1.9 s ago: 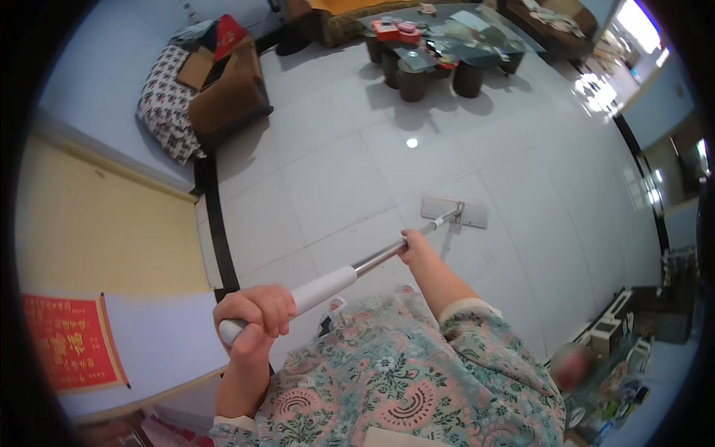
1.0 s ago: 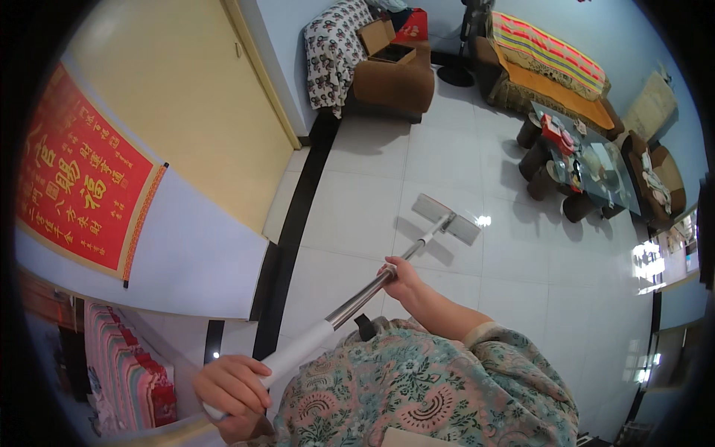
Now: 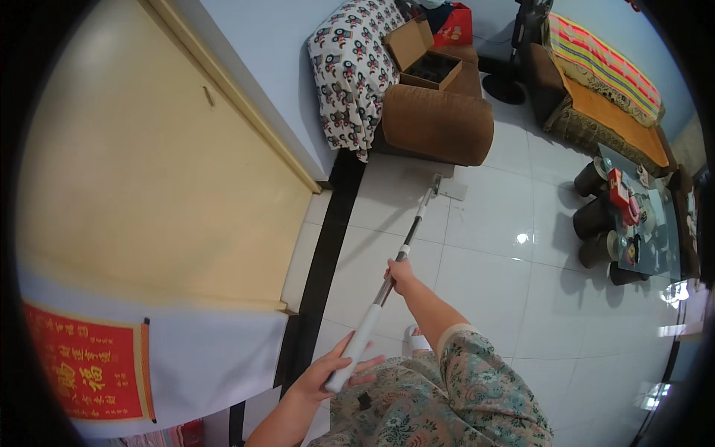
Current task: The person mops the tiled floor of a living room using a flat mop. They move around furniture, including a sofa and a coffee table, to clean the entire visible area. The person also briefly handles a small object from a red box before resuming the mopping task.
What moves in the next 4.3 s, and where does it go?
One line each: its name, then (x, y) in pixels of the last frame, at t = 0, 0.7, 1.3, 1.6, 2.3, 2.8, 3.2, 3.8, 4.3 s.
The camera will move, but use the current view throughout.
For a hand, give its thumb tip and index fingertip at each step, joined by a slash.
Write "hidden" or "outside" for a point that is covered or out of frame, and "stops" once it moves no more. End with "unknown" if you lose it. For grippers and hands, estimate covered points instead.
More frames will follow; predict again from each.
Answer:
flat mop with white and steel handle: (395, 268) (362, 249) (355, 248) (356, 244) (343, 223) (363, 228) (338, 303) (324, 367) (425, 252)
left hand: (352, 359)/(365, 336) (312, 324)/(326, 317) (301, 329)/(319, 324) (305, 323)/(320, 317) (282, 311)/(291, 317) (240, 270)/(253, 284) (170, 345)/(182, 362) outside (358, 367)/(351, 365)
right hand: (388, 259)/(394, 260) (362, 254)/(384, 242) (355, 264)/(375, 250) (358, 258)/(377, 243) (355, 215)/(357, 219) (375, 218)/(377, 221) (359, 278)/(359, 283) (354, 318)/(355, 323) (424, 226)/(425, 229)

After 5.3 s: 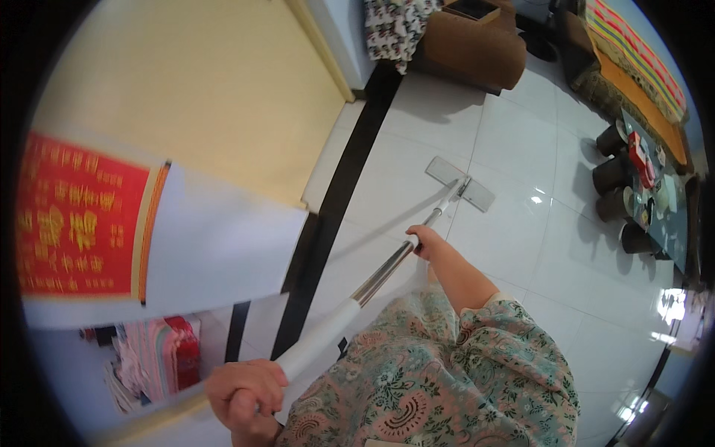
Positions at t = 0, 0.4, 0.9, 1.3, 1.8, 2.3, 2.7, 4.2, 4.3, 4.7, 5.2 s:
flat mop with white and steel handle: (404, 249) (311, 383) (315, 339) (337, 295) (284, 383) (273, 432) (254, 378) (242, 353) (237, 370) (222, 401) (237, 299)
left hand: (245, 385)/(263, 401) outside outside (278, 425)/(272, 430) outside outside outside (195, 445)/(198, 445) outside outside (168, 384)/(170, 385)
right hand: (407, 229)/(412, 232) (334, 337)/(337, 340) (347, 286)/(352, 285) (362, 248)/(365, 252) (310, 336)/(313, 337) (293, 388)/(295, 387) (283, 331)/(285, 333) (283, 309)/(284, 311) (285, 341)/(283, 340) (249, 380)/(257, 376) (283, 266)/(286, 268)

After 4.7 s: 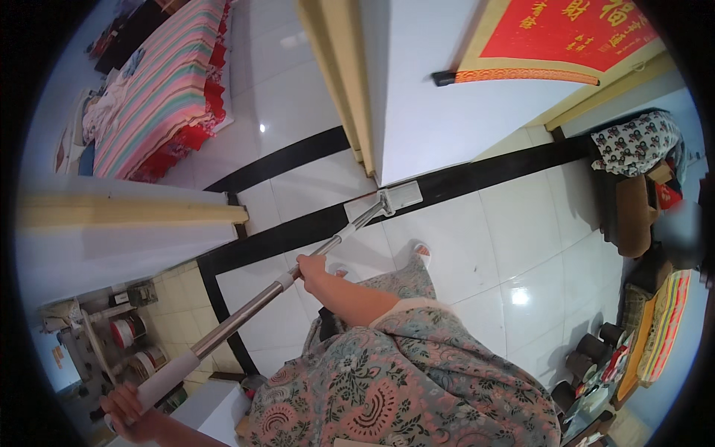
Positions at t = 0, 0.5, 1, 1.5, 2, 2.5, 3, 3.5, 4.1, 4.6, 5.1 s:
flat mop with white and steel handle: (286, 280) (462, 197) (436, 235) (279, 305) (407, 234) (550, 227) (487, 301) (357, 339) (504, 339) (532, 392) (406, 409)
left hand: (113, 411)/(119, 408) (370, 265)/(364, 267) (296, 362)/(268, 351) (98, 423)/(102, 414) (209, 348)/(215, 349) (572, 259)/(562, 252) (435, 395)/(435, 390) outside/(125, 436) (452, 418)/(451, 414) outside outside
right hand: (300, 255)/(311, 256) (452, 188)/(452, 192) (432, 219)/(432, 223) (298, 273)/(299, 275) (399, 214)/(403, 216) (522, 211)/(520, 213) (467, 269)/(463, 270) (358, 280)/(359, 280) (492, 297)/(494, 299) (520, 347)/(519, 347) (398, 334)/(397, 335)

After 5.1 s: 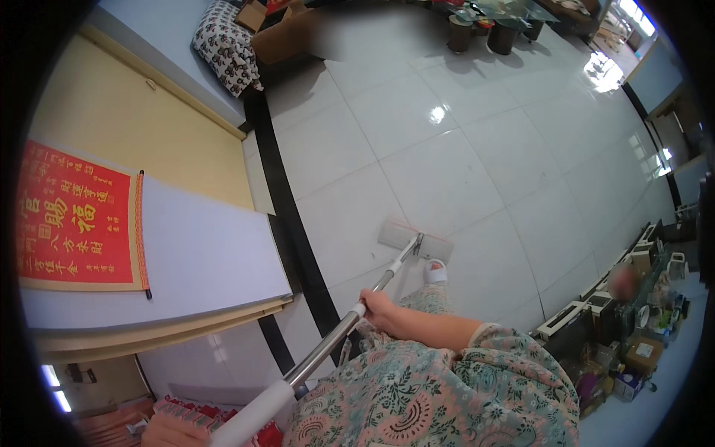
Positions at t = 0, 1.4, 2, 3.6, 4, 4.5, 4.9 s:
flat mop with white and steel handle: (354, 315) (562, 139) (484, 247) (585, 219) (485, 293) (380, 297) (448, 321)
left hand: outside (580, 124)/(578, 119) (509, 411)/(500, 396) (667, 208)/(660, 167) outside outside outside
right hand: (356, 296)/(358, 297) (534, 146)/(533, 150) (442, 234)/(439, 237) (535, 211)/(532, 215) (443, 273)/(444, 275) (357, 266)/(360, 267) (411, 286)/(412, 289)

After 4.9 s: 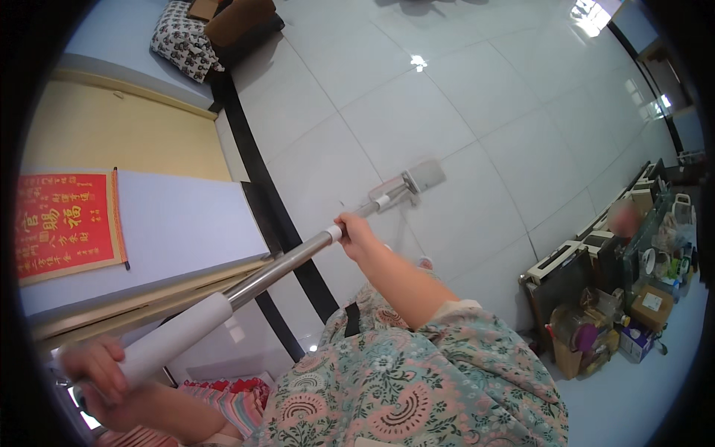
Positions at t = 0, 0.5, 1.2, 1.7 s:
flat mop with white and steel handle: (328, 236) (324, 326) (214, 338) (258, 311)
left hand: (89, 382)/(84, 360) outside/(148, 439) (171, 442)/(170, 439) (115, 384)/(123, 387)
right hand: (338, 216)/(340, 219) (354, 275)/(356, 277) (236, 303)/(239, 300) (279, 275)/(287, 273)

